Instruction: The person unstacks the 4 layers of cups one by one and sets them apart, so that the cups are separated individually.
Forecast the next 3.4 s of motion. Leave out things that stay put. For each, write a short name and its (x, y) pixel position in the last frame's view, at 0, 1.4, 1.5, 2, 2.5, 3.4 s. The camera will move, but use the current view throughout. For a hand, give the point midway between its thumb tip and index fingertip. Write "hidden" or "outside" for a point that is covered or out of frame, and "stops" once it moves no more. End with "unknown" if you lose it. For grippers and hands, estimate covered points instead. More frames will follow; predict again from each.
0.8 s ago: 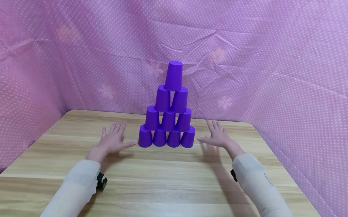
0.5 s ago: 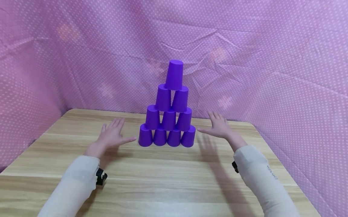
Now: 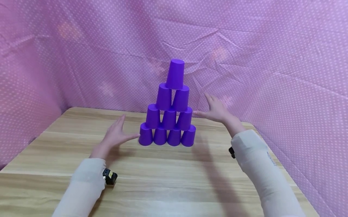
purple plastic cup: (176, 74) (176, 74) (176, 74) (175, 74) (176, 74) (188, 66)
left hand: (129, 123) (139, 128) (140, 128) (142, 130) stops
right hand: (197, 102) (179, 72) (178, 71) (174, 70) (174, 70) (186, 62)

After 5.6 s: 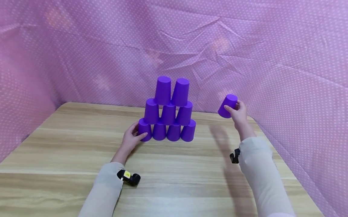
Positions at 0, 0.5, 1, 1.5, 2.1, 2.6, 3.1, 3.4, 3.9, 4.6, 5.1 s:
purple plastic cup: (228, 106) (232, 116) (231, 117) (220, 115) stops
right hand: (227, 103) (231, 112) (230, 115) (232, 119) (231, 118) (231, 115) (231, 108) (228, 100) (216, 90) (194, 86) (182, 87)

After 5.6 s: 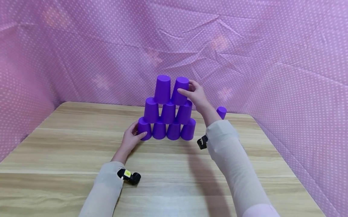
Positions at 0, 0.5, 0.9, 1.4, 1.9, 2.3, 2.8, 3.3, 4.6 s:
purple plastic cup: (180, 91) (180, 91) (183, 89) (192, 88) (207, 93) (217, 102) (231, 113) (234, 122) (245, 125)
right hand: (179, 86) (179, 85) (182, 83) (191, 83) (206, 89) (216, 97) (229, 108) (231, 117) (245, 120)

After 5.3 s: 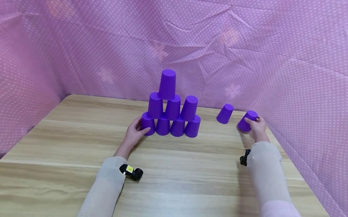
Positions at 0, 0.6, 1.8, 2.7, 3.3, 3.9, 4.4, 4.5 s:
purple plastic cup: (247, 121) (247, 125) (248, 126) (260, 132) stops
right hand: (248, 116) (245, 118) (249, 116) (251, 102) (240, 91) (219, 85) (204, 82) (201, 82)

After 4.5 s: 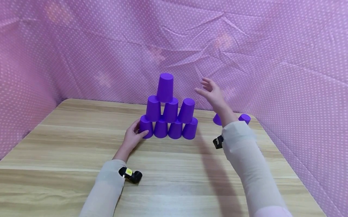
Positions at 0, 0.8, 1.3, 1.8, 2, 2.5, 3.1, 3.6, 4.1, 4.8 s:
purple plastic cup: (165, 88) (165, 88) (165, 88) (164, 87) (164, 88) (165, 87) (175, 85) (184, 90) (191, 101) (199, 123)
right hand: (196, 84) (176, 82) (167, 81) (163, 80) (163, 80) (165, 78) (175, 78) (184, 83) (192, 94) (203, 116)

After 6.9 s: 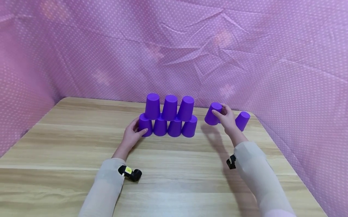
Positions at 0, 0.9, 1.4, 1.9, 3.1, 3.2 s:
purple plastic cup: (213, 114) (207, 108) (202, 109) (202, 113) stops
right hand: (213, 108) (207, 102) (203, 104) (202, 107) stops

